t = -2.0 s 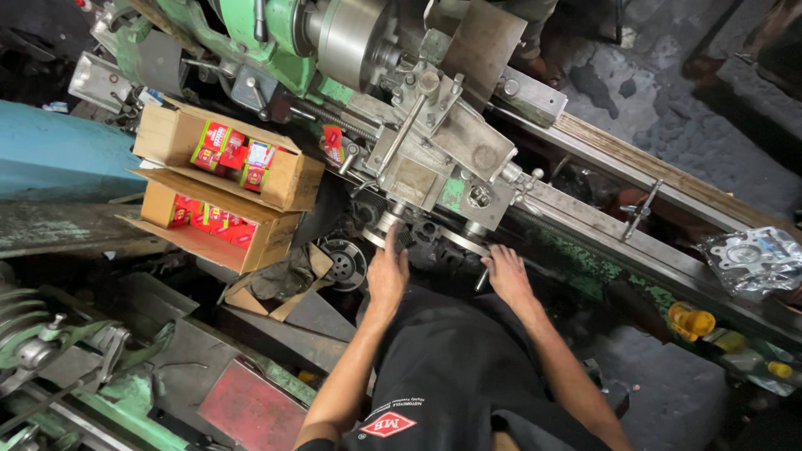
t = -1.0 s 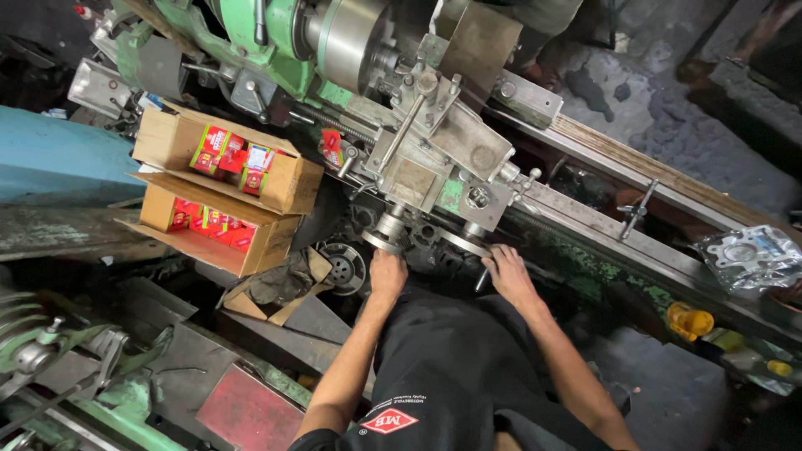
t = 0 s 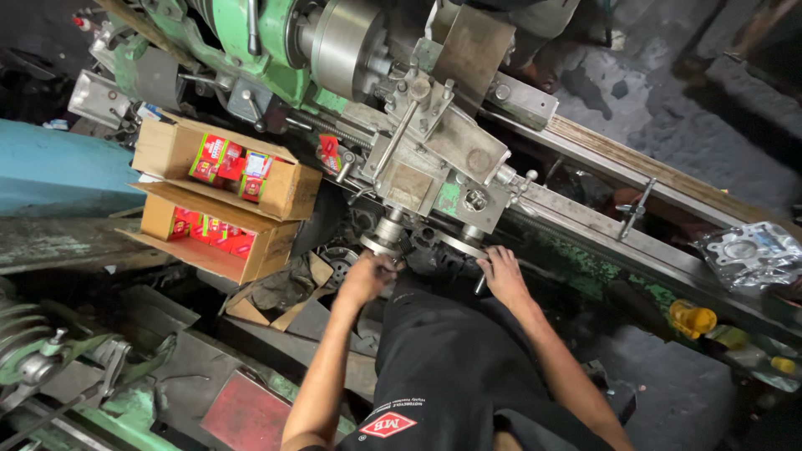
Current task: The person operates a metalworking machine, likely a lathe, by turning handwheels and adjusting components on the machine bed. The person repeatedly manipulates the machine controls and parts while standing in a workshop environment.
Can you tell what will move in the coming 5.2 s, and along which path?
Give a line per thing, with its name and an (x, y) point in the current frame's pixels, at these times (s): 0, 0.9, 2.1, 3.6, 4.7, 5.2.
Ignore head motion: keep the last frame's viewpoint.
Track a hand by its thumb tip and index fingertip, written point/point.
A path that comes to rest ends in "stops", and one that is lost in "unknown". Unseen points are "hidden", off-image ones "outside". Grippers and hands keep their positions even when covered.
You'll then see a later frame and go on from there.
left hand: (391, 274)/(390, 268) (369, 248)/(368, 228) (408, 250)/(373, 221) (363, 219)/(404, 240) (362, 230)/(346, 222) (380, 236)/(389, 223)

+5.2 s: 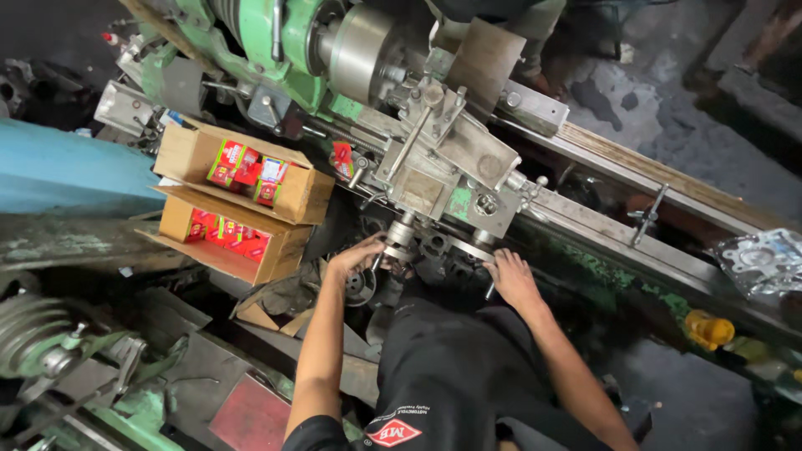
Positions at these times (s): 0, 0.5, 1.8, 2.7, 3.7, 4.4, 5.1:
left hand: (392, 240)/(400, 228) (408, 258)/(381, 231) (398, 259)/(383, 250) (399, 269)/(370, 253) (390, 256)/(384, 236) (393, 262)/(399, 242) (410, 252)/(412, 242)
right hand: (484, 264)/(494, 252) (485, 264)/(495, 251) (482, 264)/(493, 252) (480, 263)/(490, 252) (420, 267)/(424, 249) (399, 268)/(406, 255) (390, 259)/(389, 243)

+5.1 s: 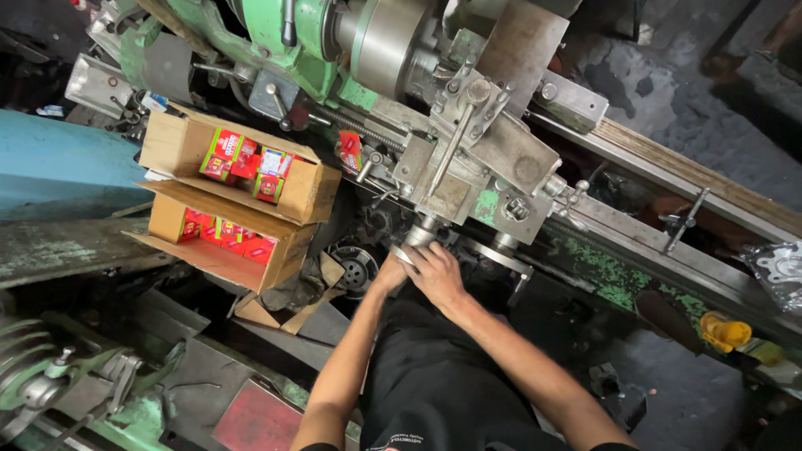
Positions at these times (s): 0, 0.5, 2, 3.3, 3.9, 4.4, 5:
left hand: (425, 253)/(425, 242) (436, 253)/(429, 233) (431, 265)/(430, 262) (424, 269)/(434, 265) (390, 245)/(404, 230) (416, 250)/(398, 236) (420, 263)/(375, 242)
right hand: (405, 263)/(405, 246) (397, 256)/(398, 248) (515, 272)/(523, 264) (524, 261)/(520, 258) (496, 270)/(495, 267) (428, 273)/(423, 259) (429, 272)/(428, 255)

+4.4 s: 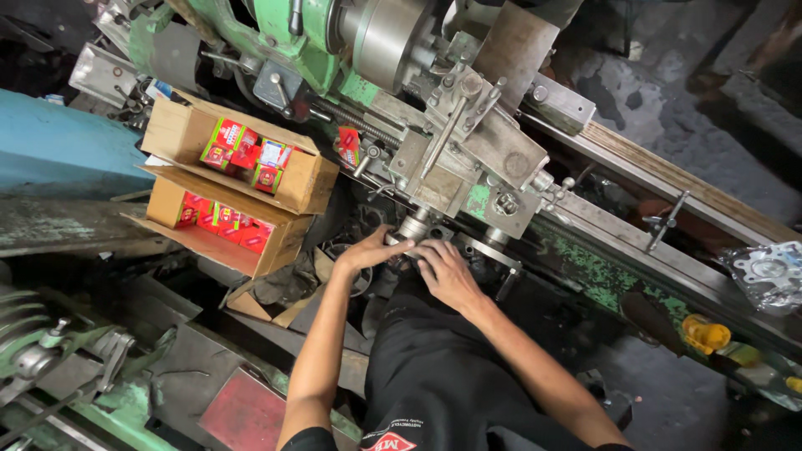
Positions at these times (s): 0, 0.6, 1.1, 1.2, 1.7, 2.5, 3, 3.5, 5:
left hand: (409, 243)/(393, 231) (412, 257)/(370, 236) (426, 256)/(401, 239) (416, 254)/(393, 235) (405, 249)/(393, 234) (409, 249)/(395, 229) (408, 262)/(398, 252) (398, 254)/(391, 231) (431, 279)/(431, 265)
right hand: (420, 264)/(416, 250) (421, 264)/(421, 248) (445, 270)/(442, 258) (460, 269)/(457, 260) (519, 268)/(519, 256) (514, 255)/(511, 252) (514, 255)/(512, 252) (512, 261)/(516, 250) (512, 262)/(513, 253)

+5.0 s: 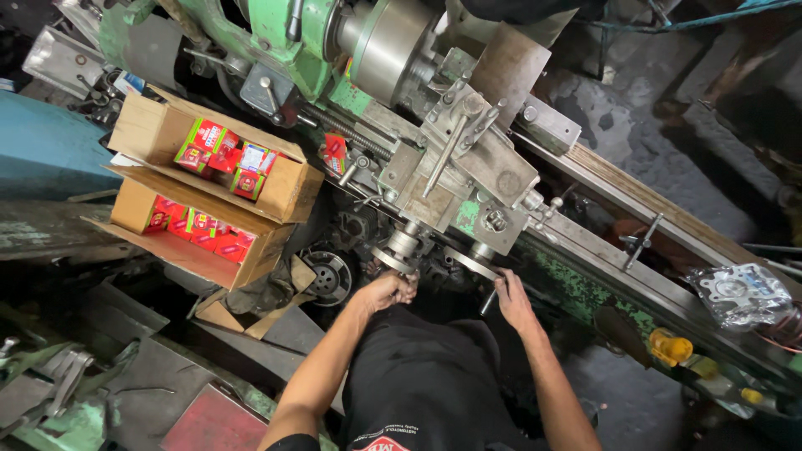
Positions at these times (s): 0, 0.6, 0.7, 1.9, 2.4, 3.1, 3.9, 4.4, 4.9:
left hand: (416, 292)/(416, 278) (406, 298)/(411, 286) (397, 295)/(405, 284) (415, 286)/(426, 271) (375, 252)/(386, 241) (410, 268)/(366, 241) (414, 270)/(368, 239) (392, 259)/(381, 243) (409, 276)/(403, 289)
right hand: (496, 276)/(496, 266) (495, 274)/(496, 265) (495, 275)/(496, 264) (491, 275)/(495, 265) (487, 274)/(489, 265) (424, 272)/(423, 257) (423, 283)/(419, 265) (498, 281)/(502, 273) (498, 281)/(497, 267)

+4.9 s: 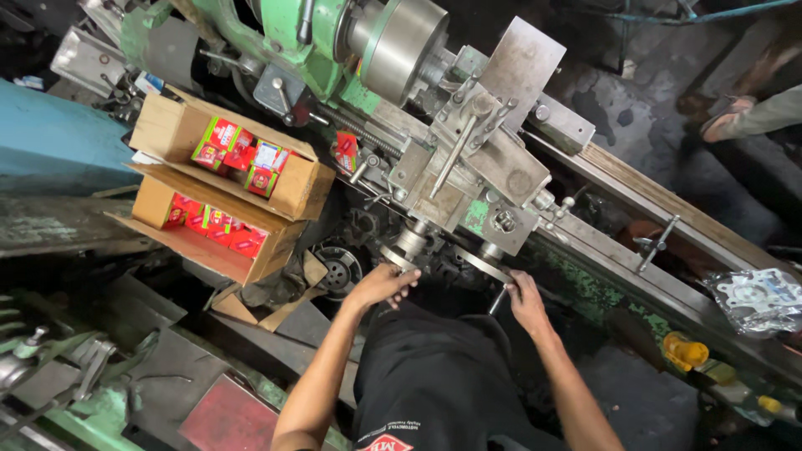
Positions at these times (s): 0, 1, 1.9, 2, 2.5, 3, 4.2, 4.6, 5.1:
left hand: (418, 274)/(412, 286) (402, 262)/(403, 253) (384, 276)/(394, 274) (384, 275)/(394, 274) (385, 274)/(395, 273) (416, 265)/(424, 261) (417, 281)/(420, 264) (406, 276)/(414, 271) (393, 267)/(401, 254)

